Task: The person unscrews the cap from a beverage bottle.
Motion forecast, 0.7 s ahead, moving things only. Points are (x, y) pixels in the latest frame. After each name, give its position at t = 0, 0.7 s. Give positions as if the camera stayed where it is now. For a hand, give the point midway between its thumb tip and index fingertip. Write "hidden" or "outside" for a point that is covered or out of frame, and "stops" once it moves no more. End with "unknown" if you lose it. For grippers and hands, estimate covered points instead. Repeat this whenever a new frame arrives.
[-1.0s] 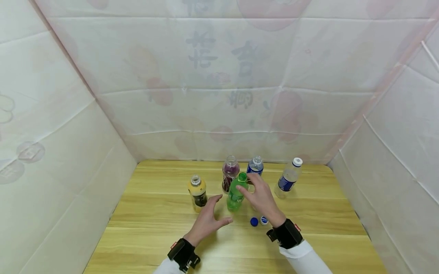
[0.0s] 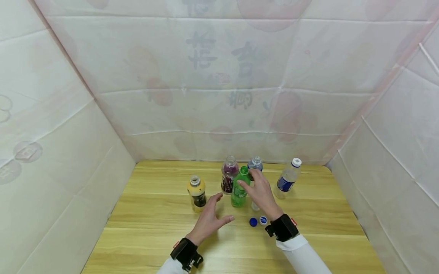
right hand: (239, 179) (255, 175)

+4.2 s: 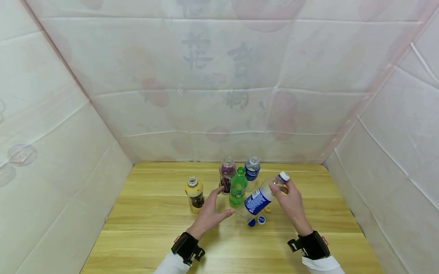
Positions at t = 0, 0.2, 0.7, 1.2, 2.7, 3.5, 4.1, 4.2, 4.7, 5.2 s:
clear bottle with blue and white label: (259, 199) (254, 201) (243, 202) (236, 205) (233, 205) stops
white bottle cap: (284, 177) (279, 179) (268, 182) (259, 186) (253, 187) (251, 187) stops
left hand: (225, 200) (226, 200) (229, 204) (233, 209) (230, 210) stops
right hand: (272, 184) (267, 186) (256, 189) (247, 193) (250, 185) (247, 189) stops

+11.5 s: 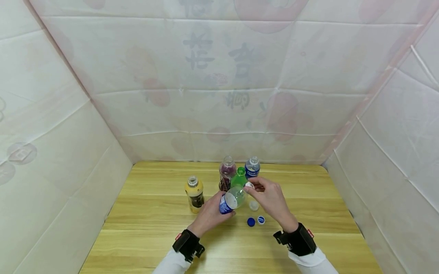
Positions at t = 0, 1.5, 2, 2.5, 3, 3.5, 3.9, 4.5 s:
white bottle cap: (249, 186) (249, 185) (249, 184) (249, 185) (258, 184) (269, 192) (274, 198) (277, 204)
right hand: (244, 186) (244, 184) (244, 185) (244, 186) (254, 186) (265, 195) (270, 201) (272, 207)

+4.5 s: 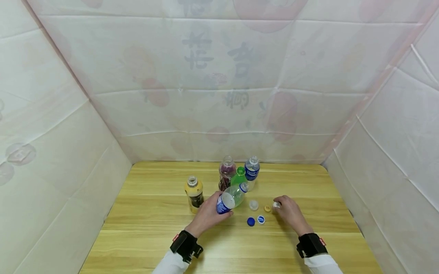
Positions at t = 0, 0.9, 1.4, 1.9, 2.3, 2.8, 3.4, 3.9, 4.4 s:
clear bottle with blue and white label: (227, 200) (227, 200) (228, 200) (230, 202) (234, 203) (235, 203) (237, 204) (261, 194) (271, 183)
right hand: (272, 207) (274, 211) (272, 196) (262, 187) (249, 193) (240, 197) (245, 196) (267, 184) (275, 173)

